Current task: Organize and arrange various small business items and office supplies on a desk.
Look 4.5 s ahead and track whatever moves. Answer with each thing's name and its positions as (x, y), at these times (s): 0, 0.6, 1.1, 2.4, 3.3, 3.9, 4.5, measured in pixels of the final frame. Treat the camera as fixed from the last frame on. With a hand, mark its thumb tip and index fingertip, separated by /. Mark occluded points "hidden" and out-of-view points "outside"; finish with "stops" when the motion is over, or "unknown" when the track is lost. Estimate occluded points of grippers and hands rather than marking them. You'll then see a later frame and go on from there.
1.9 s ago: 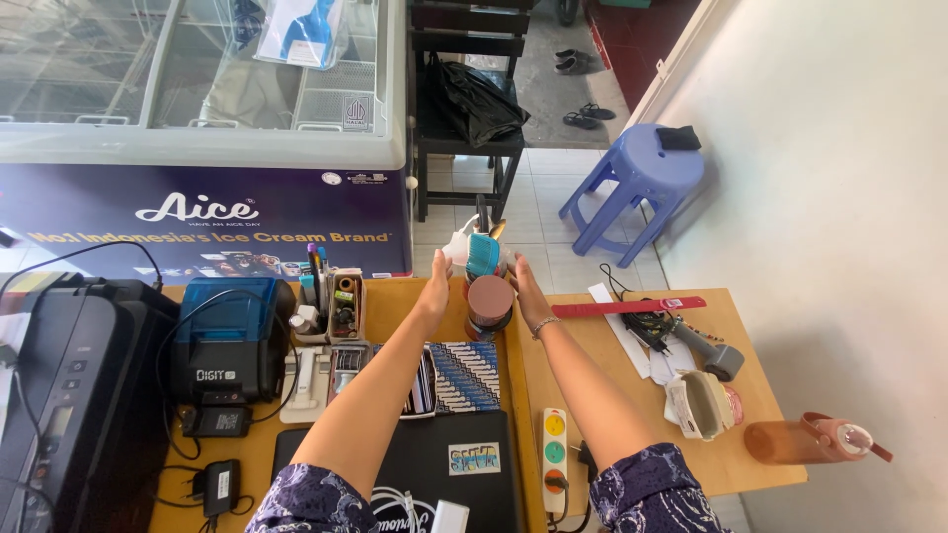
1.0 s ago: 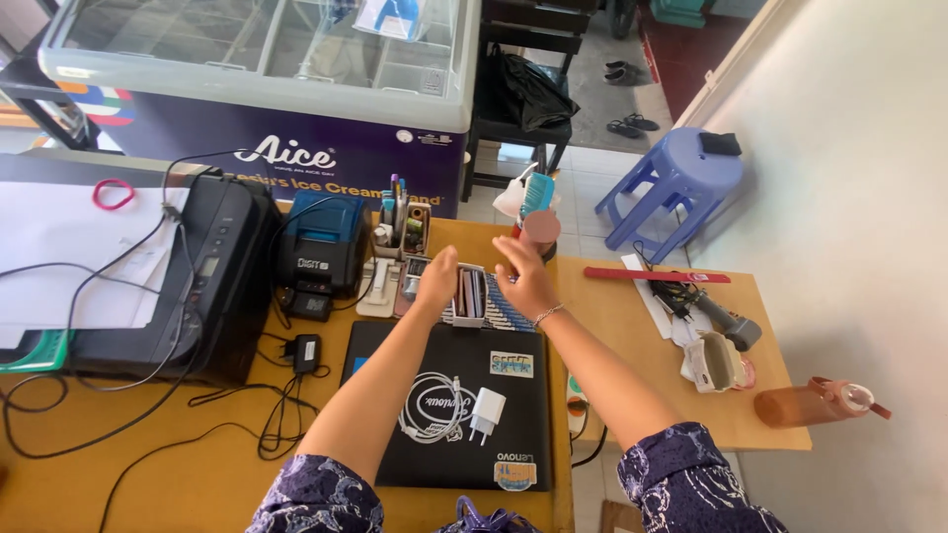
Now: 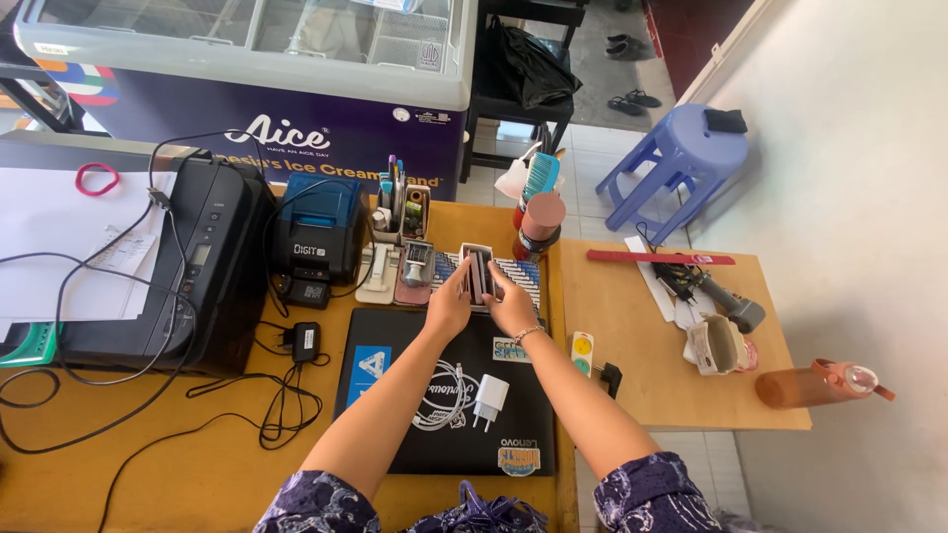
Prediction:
small white box of cards: (477, 275) (489, 321) (492, 324) (491, 326) stops
left hand: (465, 295)/(466, 257) (491, 338)/(459, 304) (479, 347)/(470, 309) (479, 353)/(478, 318) (488, 343)/(476, 311) (504, 343)/(493, 312) (482, 330)/(476, 315)
right hand: (485, 297)/(491, 260) (498, 346)/(508, 314) (502, 354)/(485, 330) (483, 358)/(482, 332) (528, 299)/(524, 300) (520, 314)/(522, 312) (498, 341)/(505, 346)

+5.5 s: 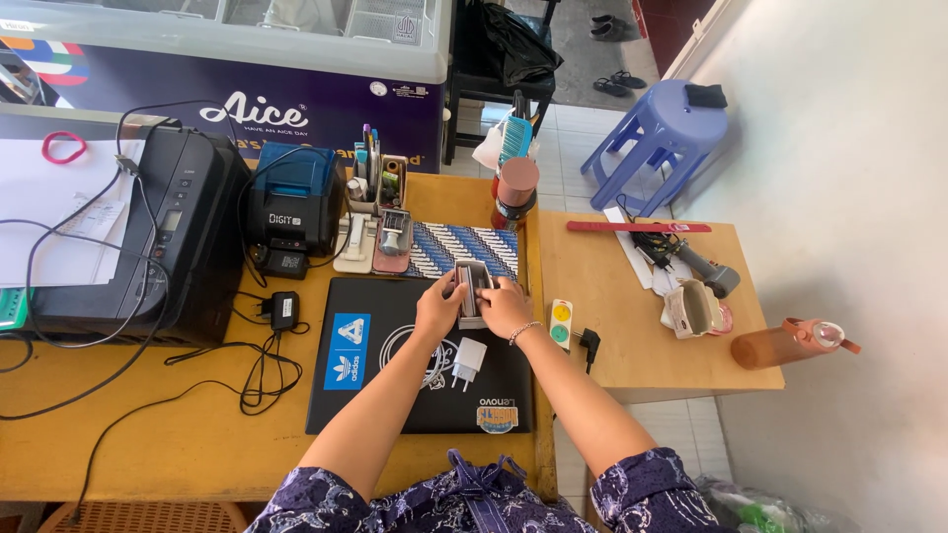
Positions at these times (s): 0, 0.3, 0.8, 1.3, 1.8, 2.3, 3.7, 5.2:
yellow card pack: hidden hidden hidden hidden (473, 282) (474, 275) (410, 159) (410, 151)
left hand: (465, 285)/(450, 271) (469, 293)/(449, 269) (461, 285)/(451, 272) (466, 286)/(447, 271) (463, 290)/(452, 270) (466, 290)/(449, 268) (400, 185)/(402, 180) (402, 190)/(394, 161)
right hand: (478, 301)/(476, 293) (486, 299)/(484, 283) (471, 295)/(493, 267) (467, 300)/(493, 269) (474, 297)/(495, 274) (479, 289)/(487, 291) (418, 158)/(425, 156) (416, 145)/(423, 141)

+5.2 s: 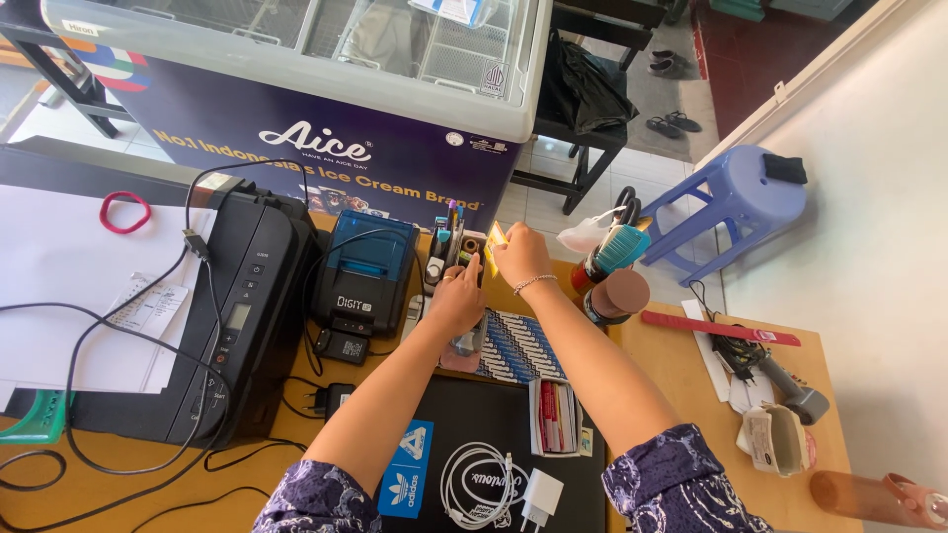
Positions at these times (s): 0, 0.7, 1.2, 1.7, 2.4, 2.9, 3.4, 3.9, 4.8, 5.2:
left hand: (479, 293)/(472, 256) (474, 291)/(471, 255) (472, 295)/(470, 258) (473, 292)/(472, 257) (541, 389)/(540, 365) (531, 425)/(530, 389) (525, 425)/(529, 399) (531, 430)/(531, 396) (530, 425)/(531, 394) (531, 420)/(534, 395)
right hand: (502, 244)/(509, 240) (479, 269)/(486, 254) (485, 273)/(490, 258) (479, 282)/(482, 262) (551, 362)/(557, 341) (548, 435)/(547, 424) (536, 446)/(552, 436) (548, 425)/(555, 430) (540, 430)/(550, 430) (538, 428)/(546, 426)

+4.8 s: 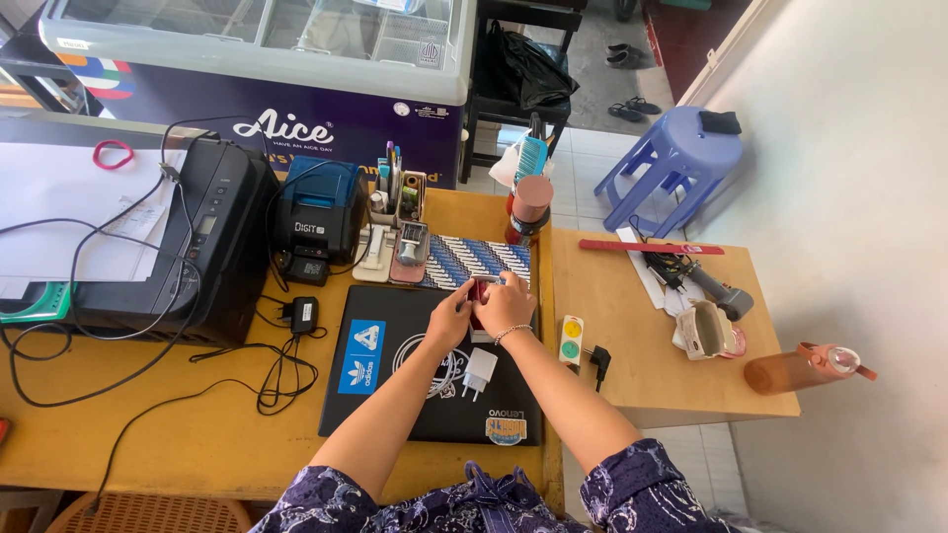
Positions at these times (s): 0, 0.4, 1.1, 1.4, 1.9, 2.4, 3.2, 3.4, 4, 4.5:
pink card pack: (477, 292) (477, 289) (493, 287) (491, 276) (473, 268) (459, 219) (439, 175) (436, 174) (429, 183) (426, 196)
left hand: (469, 302)/(470, 279) (467, 293)/(471, 279) (460, 276)/(458, 273) (479, 276)/(479, 270) (463, 271)/(461, 263) (426, 239)/(424, 227) (427, 211)/(429, 193) (426, 209)/(426, 196) (425, 210)/(426, 200) (427, 226)/(423, 210)
right hand: (477, 303)/(485, 303) (474, 301)/(482, 300) (501, 274)/(508, 281) (502, 266)/(510, 269) (478, 271)/(484, 275) (464, 219)/(465, 216) (438, 179)/(442, 169) (434, 180)/(438, 173) (428, 194)/(428, 190) (446, 219)/(448, 197)

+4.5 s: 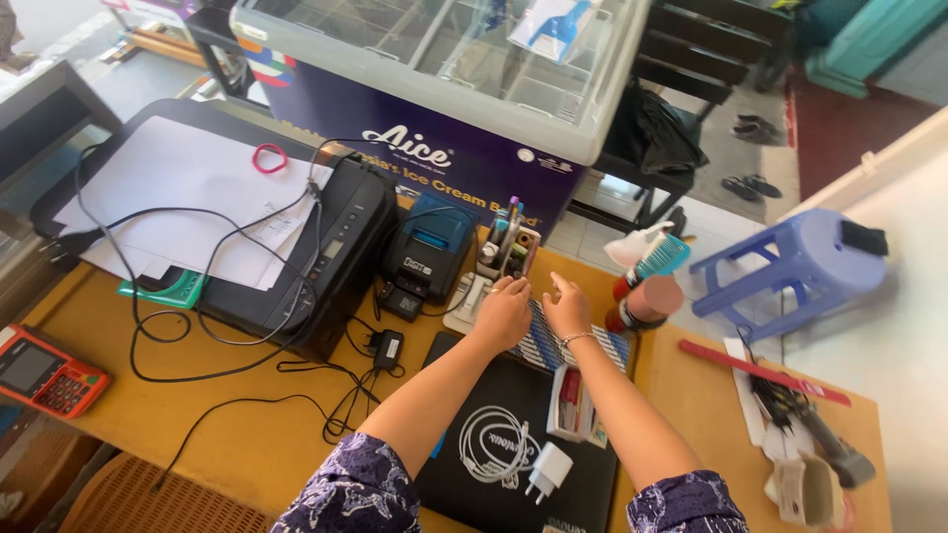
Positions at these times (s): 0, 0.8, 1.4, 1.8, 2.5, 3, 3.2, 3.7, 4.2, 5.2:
left hand: (527, 305)/(527, 285) (573, 415)/(574, 385) (558, 405)/(561, 377) (549, 403)/(561, 380) (550, 409)/(547, 366) (552, 404)/(566, 388) (565, 411)/(565, 385) (561, 415)/(564, 378) (560, 414)/(563, 378) (560, 415)/(564, 387)
right hand: (545, 294)/(552, 271) (584, 408)/(588, 391) (567, 415)/(582, 398) (569, 420)/(584, 401) (567, 429)/(569, 413) (579, 419)/(581, 407) (582, 419)/(575, 406) (583, 424)/(578, 408) (576, 420)/(584, 399) (581, 418)/(585, 415)

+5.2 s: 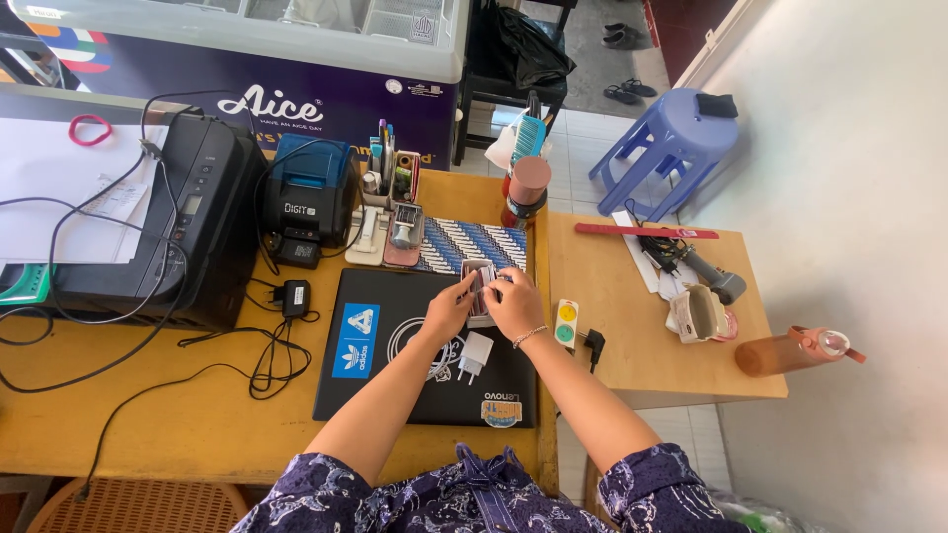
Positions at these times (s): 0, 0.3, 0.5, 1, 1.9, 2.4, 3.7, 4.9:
small white box of cards: (478, 292) (479, 291) (481, 290) (479, 290) (479, 280) (465, 203) (436, 165) (448, 174)
left hand: (472, 295)/(471, 272) (484, 298)/(473, 267) (480, 298)/(470, 265) (479, 298)/(468, 266) (463, 280)/(456, 269) (454, 206)/(451, 199) (419, 184)/(426, 179) (543, 259)/(540, 222)
right hand: (486, 289)/(490, 286) (487, 286)/(489, 283) (495, 284)/(499, 282) (490, 286)/(487, 283) (495, 278)/(502, 260) (483, 207)/(484, 190) (452, 180)/(456, 162) (554, 258)/(574, 225)

